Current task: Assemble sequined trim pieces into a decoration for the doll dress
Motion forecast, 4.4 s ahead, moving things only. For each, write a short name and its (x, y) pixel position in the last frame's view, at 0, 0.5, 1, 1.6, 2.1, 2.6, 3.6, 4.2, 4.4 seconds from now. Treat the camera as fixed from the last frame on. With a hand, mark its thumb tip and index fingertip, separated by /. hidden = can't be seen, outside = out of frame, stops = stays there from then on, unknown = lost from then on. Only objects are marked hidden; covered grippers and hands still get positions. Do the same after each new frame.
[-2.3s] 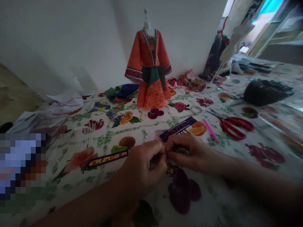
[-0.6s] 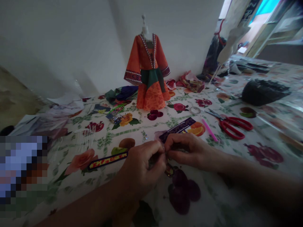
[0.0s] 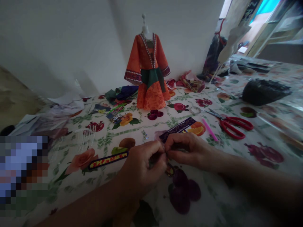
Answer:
yellow sequined trim strip: (169, 169) (169, 169) (169, 169) (168, 168) (168, 167) (168, 166) (168, 163) (165, 152) (162, 150)
left hand: (162, 155)/(164, 165) (162, 156)/(165, 166) (161, 155)/(165, 165) (161, 153)/(166, 163) (161, 152)/(165, 158) (163, 153)/(166, 158) (162, 148)/(161, 150) (159, 138)/(157, 138) (158, 137)/(155, 136)
right hand: (169, 157)/(170, 158) (168, 157)/(169, 157) (168, 157)/(170, 158) (168, 155)/(172, 155) (169, 152)/(173, 152) (169, 149)/(173, 149) (171, 137)/(174, 139) (224, 88)/(226, 91) (227, 92)/(230, 94)

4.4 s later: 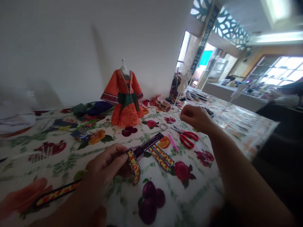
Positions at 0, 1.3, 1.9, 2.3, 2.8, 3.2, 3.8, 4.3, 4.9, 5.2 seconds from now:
yellow sequined trim strip: (134, 166) (144, 173) (168, 145) (169, 145) (170, 138) (174, 135) (169, 138) (167, 144) (166, 152) (165, 152)
purple beaded band with attached yellow strips: (149, 145) (149, 145) (149, 145) (149, 145) (156, 142) (153, 142) (149, 142) (147, 144) (145, 146) (143, 145)
left hand: (131, 154)/(129, 154) (140, 162)/(140, 162) (134, 151)/(137, 150) (144, 171)/(152, 168) (153, 143)/(152, 140) unknown
right hand: (182, 117)/(183, 118) (146, 167)/(145, 161) (165, 136)/(167, 135) (166, 135)/(168, 135) (168, 129)/(171, 129) (172, 126)/(174, 127) (166, 129)/(168, 130) (163, 136)/(164, 136) (160, 144)/(160, 142) (159, 144)/(160, 143)

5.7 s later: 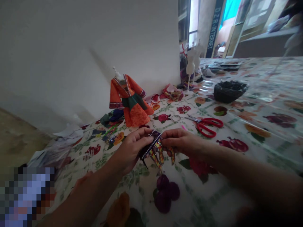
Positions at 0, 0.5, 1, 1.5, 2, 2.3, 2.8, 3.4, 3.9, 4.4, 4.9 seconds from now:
yellow sequined trim strip: (172, 154) (172, 153) (172, 153) (172, 154) (172, 154) (171, 152) (174, 147) (179, 153) (177, 155) (184, 151) (176, 150)
purple beaded band with attached yellow strips: (150, 144) (152, 142) (152, 142) (151, 144) (150, 144) (145, 142) (146, 131) (148, 143) (149, 142) (152, 147) (151, 152)
left hand: (157, 137)/(155, 133) (156, 137)/(155, 132) (156, 136)/(155, 132) (159, 136)/(154, 135) (155, 135)/(151, 132) (148, 130)/(145, 123) (138, 130)/(146, 121) (149, 137)/(134, 146) (149, 140)/(147, 154) (153, 143)/(155, 146) (152, 144)/(152, 146)
right hand: (160, 144)/(161, 145) (160, 140)/(161, 141) (160, 141)/(162, 141) (160, 142)/(160, 143) (160, 142)/(159, 143) (160, 141)/(160, 141) (163, 135)/(164, 135) (166, 140)/(166, 134) (164, 143)/(162, 140) (165, 138)/(167, 136) (161, 140)/(163, 141)

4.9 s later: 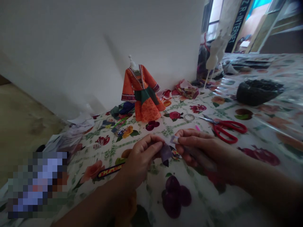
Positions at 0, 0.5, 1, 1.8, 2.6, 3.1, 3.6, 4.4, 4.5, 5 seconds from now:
yellow sequined trim strip: (195, 153) (198, 153) (200, 160) (183, 158) (181, 155) stops
purple beaded band with attached yellow strips: (165, 151) (171, 155) (172, 159) (166, 152) stops
left hand: (165, 143)/(164, 144) (173, 156)/(170, 148) (170, 158)/(171, 150) (169, 149)/(172, 151) stops
right hand: (177, 140)/(179, 140) (180, 141)/(181, 143) (180, 152)/(179, 155) (175, 144)/(179, 150) (170, 149)/(174, 152) (170, 149)/(175, 152) (170, 152)/(176, 152) (171, 152)/(176, 153) (170, 153)/(176, 152) (171, 150)/(177, 152)

